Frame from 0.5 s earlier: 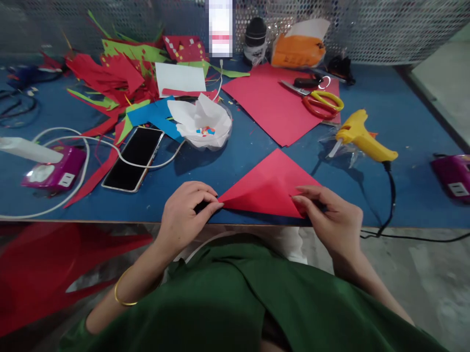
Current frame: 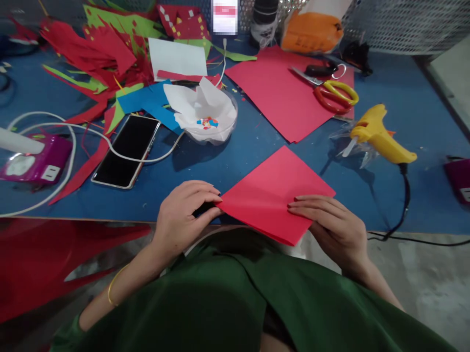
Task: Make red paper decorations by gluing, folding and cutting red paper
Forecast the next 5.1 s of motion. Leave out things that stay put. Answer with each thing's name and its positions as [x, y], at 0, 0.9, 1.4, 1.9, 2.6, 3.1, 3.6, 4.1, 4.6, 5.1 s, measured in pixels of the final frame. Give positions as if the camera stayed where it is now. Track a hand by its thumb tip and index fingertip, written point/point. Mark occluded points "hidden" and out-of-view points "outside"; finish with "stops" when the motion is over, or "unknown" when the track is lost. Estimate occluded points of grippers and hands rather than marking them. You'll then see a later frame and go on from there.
red paper sheet with diagonal crease: [281, 195] [272, 184] [274, 182] [271, 182] [271, 182] [270, 181] [278, 181] [282, 179] stops
left hand: [222, 203]/[222, 202] [219, 200]/[216, 205] [216, 195]/[214, 203] [216, 195]/[213, 204] [214, 196]/[212, 205] [213, 195]/[211, 203] [233, 206]/[267, 187] [270, 191]/[258, 192] [264, 197]/[273, 181] [284, 246]/[287, 190]
right hand: [305, 216]/[289, 212] [298, 196]/[303, 187] [296, 201]/[303, 195] [295, 202]/[299, 198] [293, 198]/[297, 188] [293, 197]/[296, 186] [291, 193]/[292, 185] [292, 193]/[290, 185] [294, 192]/[290, 185] [314, 200]/[310, 191]

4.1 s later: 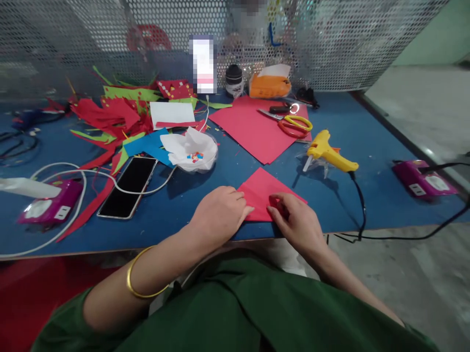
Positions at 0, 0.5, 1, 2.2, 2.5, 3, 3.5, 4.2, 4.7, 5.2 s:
red paper sheet with diagonal crease: [261, 196] [261, 196] [262, 197] [265, 196] [262, 197] [263, 199] [259, 201] [258, 201] [253, 202] [250, 202]
left hand: [250, 207]/[243, 209] [247, 213]/[254, 198] [272, 256]/[267, 204] [270, 250]/[268, 204] [268, 250]/[263, 205] [256, 250]/[251, 211] [223, 255]/[212, 204] [209, 226]/[206, 224] [213, 221]/[208, 225] [212, 224]/[208, 228]
right hand: [271, 206]/[270, 200] [272, 205]/[270, 199] [289, 210]/[286, 203] [279, 244]/[277, 214] [260, 257]/[269, 213] [255, 258]/[259, 216] [254, 255]/[258, 216] [253, 254]/[257, 216] [252, 196]/[259, 195] [251, 191]/[257, 193]

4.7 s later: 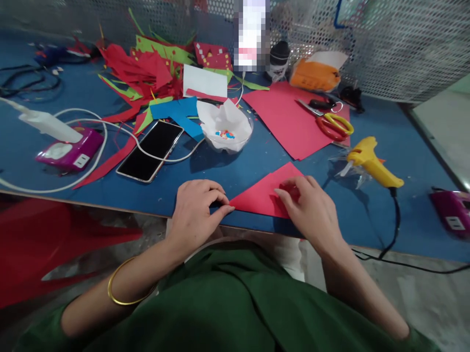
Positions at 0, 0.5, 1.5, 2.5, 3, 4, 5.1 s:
left hand: [233, 203]/[227, 207] [231, 206]/[226, 209] [224, 201]/[223, 207] [238, 216]/[250, 204] [243, 236]/[243, 206] [241, 243]/[238, 207] [225, 201]/[231, 186]

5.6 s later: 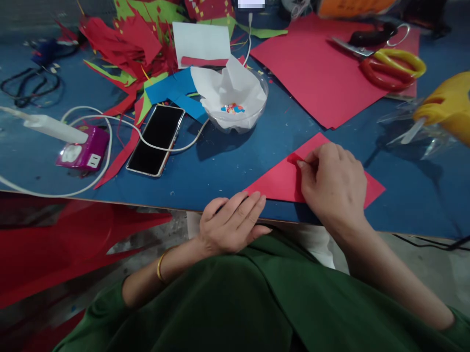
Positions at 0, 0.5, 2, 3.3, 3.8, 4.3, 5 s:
left hand: [275, 232]/[267, 200] [266, 227]/[263, 205] [292, 246]/[281, 199] [292, 236]/[282, 192] [289, 232]/[279, 193] [289, 229]/[285, 191] [250, 228]/[243, 191]
right hand: [303, 161]/[307, 165] [302, 162]/[307, 166] [303, 162]/[308, 167] [310, 159]/[306, 159] [275, 235]/[280, 200] [340, 238]/[373, 204] [291, 234]/[305, 198]

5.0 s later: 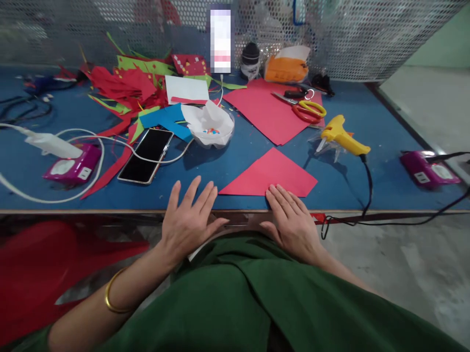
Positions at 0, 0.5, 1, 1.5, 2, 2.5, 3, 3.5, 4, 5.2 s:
red paper sheet with diagonal crease: [270, 176] [273, 174] [275, 174] [270, 176] [265, 177] [261, 172] [265, 139] [265, 141] [263, 150] [204, 113]
left hand: [229, 219]/[222, 189] [257, 224]/[253, 195] [267, 225]/[258, 191] [258, 219]/[251, 189] [225, 202]/[220, 180] unknown
right hand: [261, 221]/[267, 192] [249, 223]/[257, 191] [291, 224]/[305, 189] [256, 225]/[264, 189] [274, 193]/[279, 178] [291, 181]/[288, 186] [314, 145]/[293, 151] [282, 149]/[277, 150] [294, 139]/[295, 153] [246, 158]/[246, 164]

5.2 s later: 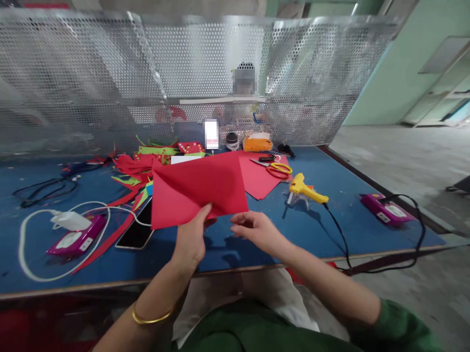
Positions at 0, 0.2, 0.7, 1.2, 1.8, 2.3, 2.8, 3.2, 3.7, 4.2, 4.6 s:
red paper sheet with diagonal crease: [198, 189] [198, 176] [217, 178] [221, 179] [255, 190] [255, 200] [258, 191] [245, 184] [244, 200] [247, 209] [240, 205]
scissors with red and yellow handles: [273, 168] [273, 168] [278, 167] [285, 135] [308, 196] [291, 218] [291, 196] [284, 200] [279, 209] [282, 212] [303, 234]
left hand: [215, 201]/[207, 198] [212, 191]/[204, 188] [218, 190]/[212, 189] [220, 194]/[214, 192] [227, 175]/[243, 162] [233, 184]/[245, 173] [222, 196]/[233, 201] [230, 200]/[225, 198] [252, 227]/[250, 222] [260, 233]/[259, 230] [258, 224]/[258, 225]
right hand: [230, 218]/[233, 222] [254, 181]/[255, 182] [265, 166]/[267, 161] [276, 147]/[280, 137] [307, 187]/[288, 192] [276, 215]/[275, 211] [266, 195]/[279, 185] [259, 204]/[272, 190] [256, 216]/[267, 200] [259, 217]/[270, 206] [302, 242]/[283, 227]

